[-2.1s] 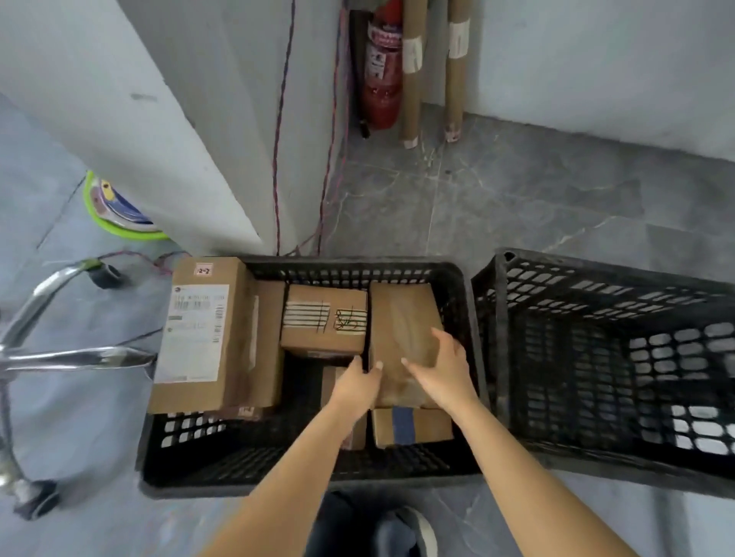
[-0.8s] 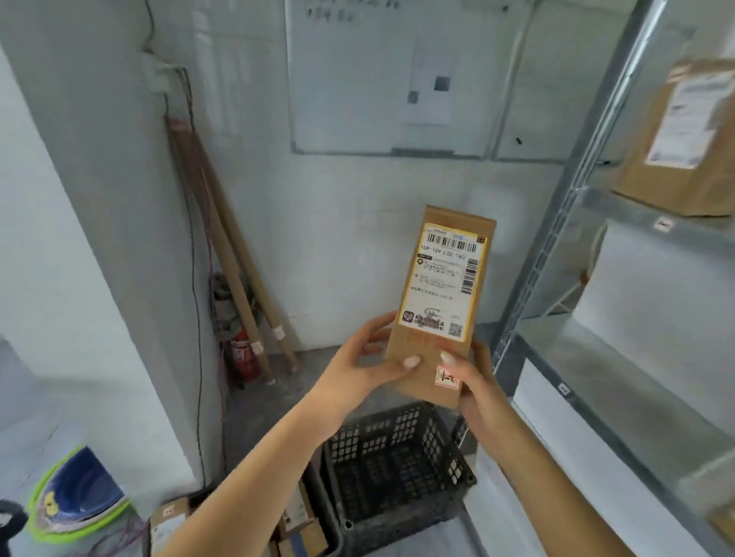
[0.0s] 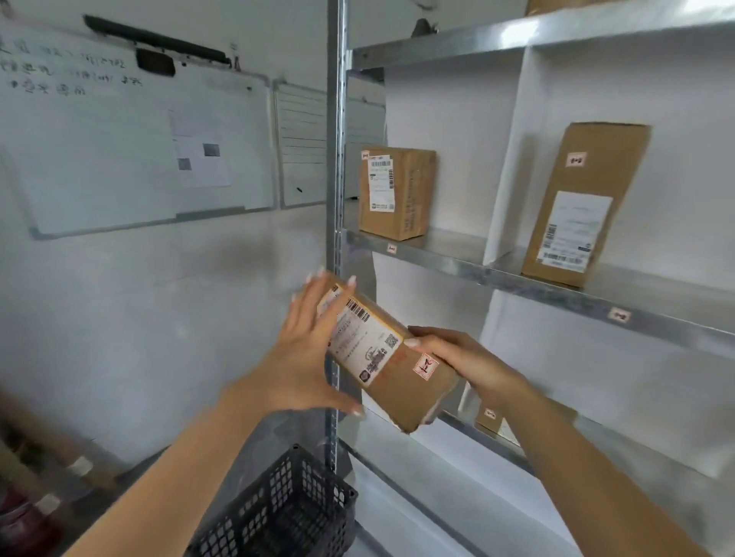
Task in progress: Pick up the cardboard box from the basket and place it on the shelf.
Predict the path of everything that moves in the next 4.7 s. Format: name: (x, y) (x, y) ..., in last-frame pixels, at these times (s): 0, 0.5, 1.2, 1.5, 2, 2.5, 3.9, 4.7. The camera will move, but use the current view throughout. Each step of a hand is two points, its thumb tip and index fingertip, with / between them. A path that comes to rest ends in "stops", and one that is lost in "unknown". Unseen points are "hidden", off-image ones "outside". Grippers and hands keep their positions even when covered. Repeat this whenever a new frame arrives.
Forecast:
tall cardboard box with yellow-edged label: (381, 354) (443, 390) (608, 403) outside outside outside (376, 341) (391, 333)
left hand: (369, 412)/(355, 279) (435, 432)/(438, 345) (662, 450)/(587, 370) outside unknown
right hand: (406, 344)/(395, 335) (504, 329)/(491, 345) (646, 430)/outside outside unknown

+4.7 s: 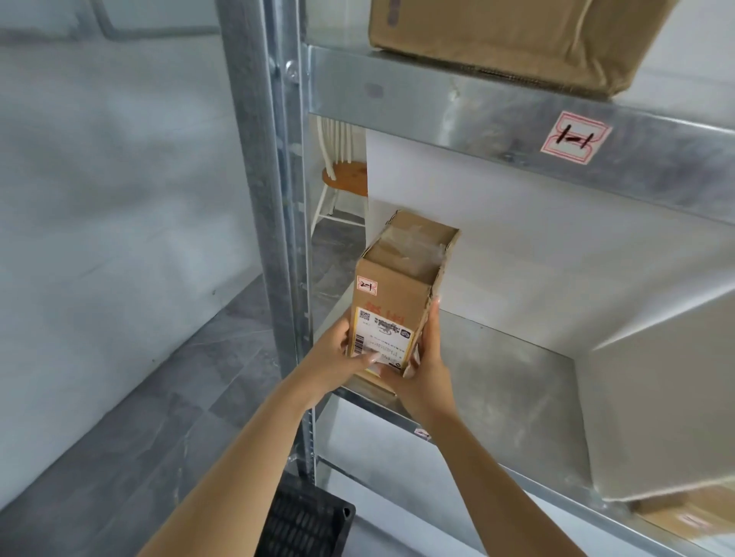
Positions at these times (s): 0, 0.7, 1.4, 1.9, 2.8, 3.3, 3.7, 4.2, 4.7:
left hand: (384, 356)/(374, 315) outside/(175, 504) outside outside outside unknown
right hand: (370, 363)/(436, 299) outside/(353, 430) outside outside outside unknown

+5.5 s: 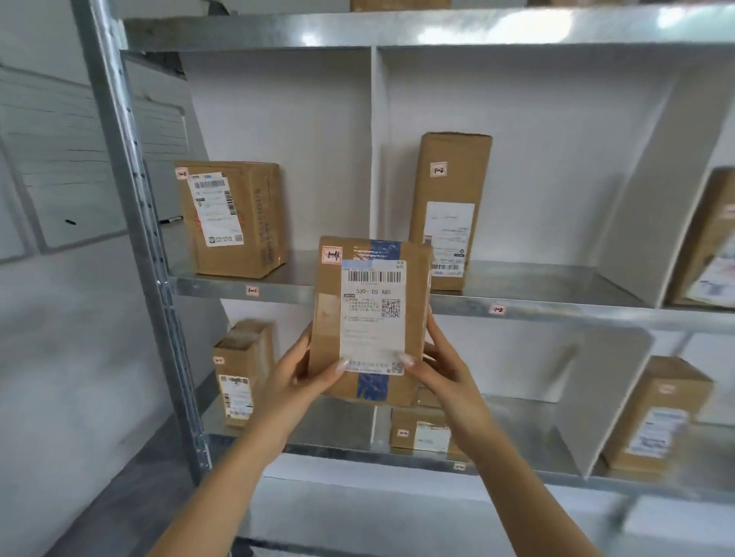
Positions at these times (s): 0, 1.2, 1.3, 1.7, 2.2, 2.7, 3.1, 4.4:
cardboard box with blue tape: (371, 320) outside outside outside outside outside outside hidden
left hand: (352, 364)/(333, 318) outside outside outside outside outside outside outside
right hand: (399, 359)/(421, 306) outside outside outside outside outside outside outside

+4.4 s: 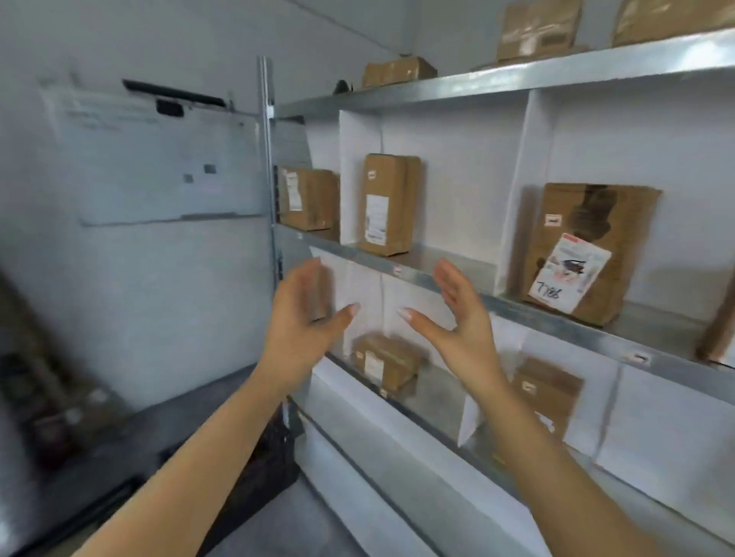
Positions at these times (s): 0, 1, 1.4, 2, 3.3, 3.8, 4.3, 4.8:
narrow cardboard box with white label: hidden outside outside outside (325, 304) (433, 374) (475, 411) (495, 421)
left hand: (356, 307)/(329, 262) (20, 421)/outside (5, 508)/outside (12, 555)/outside (291, 295)/(301, 284) (364, 358)/(383, 331) (418, 392)/(429, 370) (434, 398)/(439, 375)
right hand: (402, 312)/(432, 260) (79, 394)/(97, 375) (40, 486)/(55, 469) outside (293, 306)/(327, 285) (363, 370)/(410, 343) (421, 404)/(460, 383) (443, 412)/(472, 397)

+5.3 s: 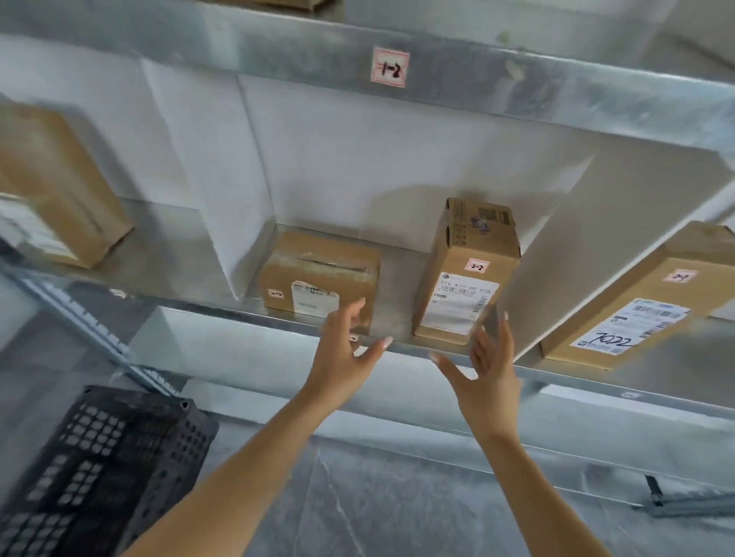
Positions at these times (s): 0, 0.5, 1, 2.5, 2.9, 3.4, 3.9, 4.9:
left hand: (388, 340)/(366, 300) outside outside outside unknown
right hand: (431, 357)/(498, 309) (27, 512)/(85, 394) outside outside outside unknown

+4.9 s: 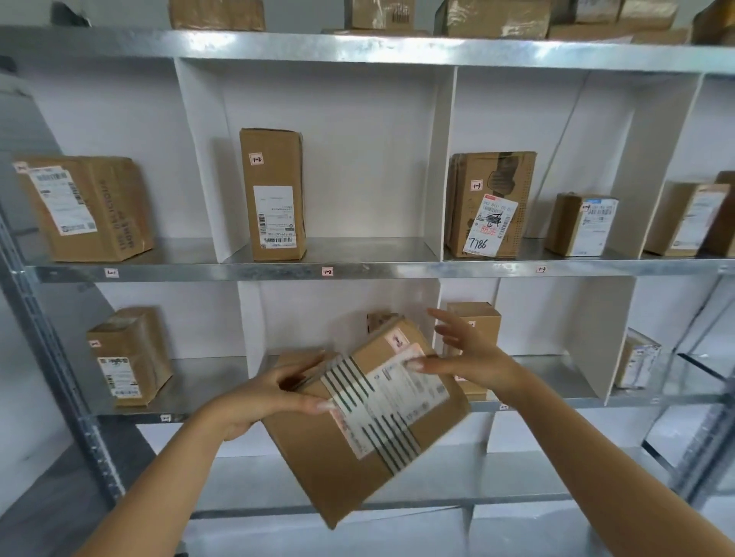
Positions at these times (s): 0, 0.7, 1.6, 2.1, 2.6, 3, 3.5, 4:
cardboard box with green-striped tape: (367, 416) (336, 288) (374, 210) (371, 206) (367, 203) (367, 203) hidden hidden
left hand: (333, 411)/(332, 354) (301, 310)/(298, 281) (361, 232)/(356, 224) (358, 227)/(351, 218) (347, 221)/(315, 195) (237, 241)/(206, 215) outside outside
right hand: (411, 365)/(423, 309) (361, 323)/(369, 280) (395, 227)/(402, 201) (388, 224)/(395, 201) (382, 208)/(403, 168) (278, 220)/(283, 185) outside outside

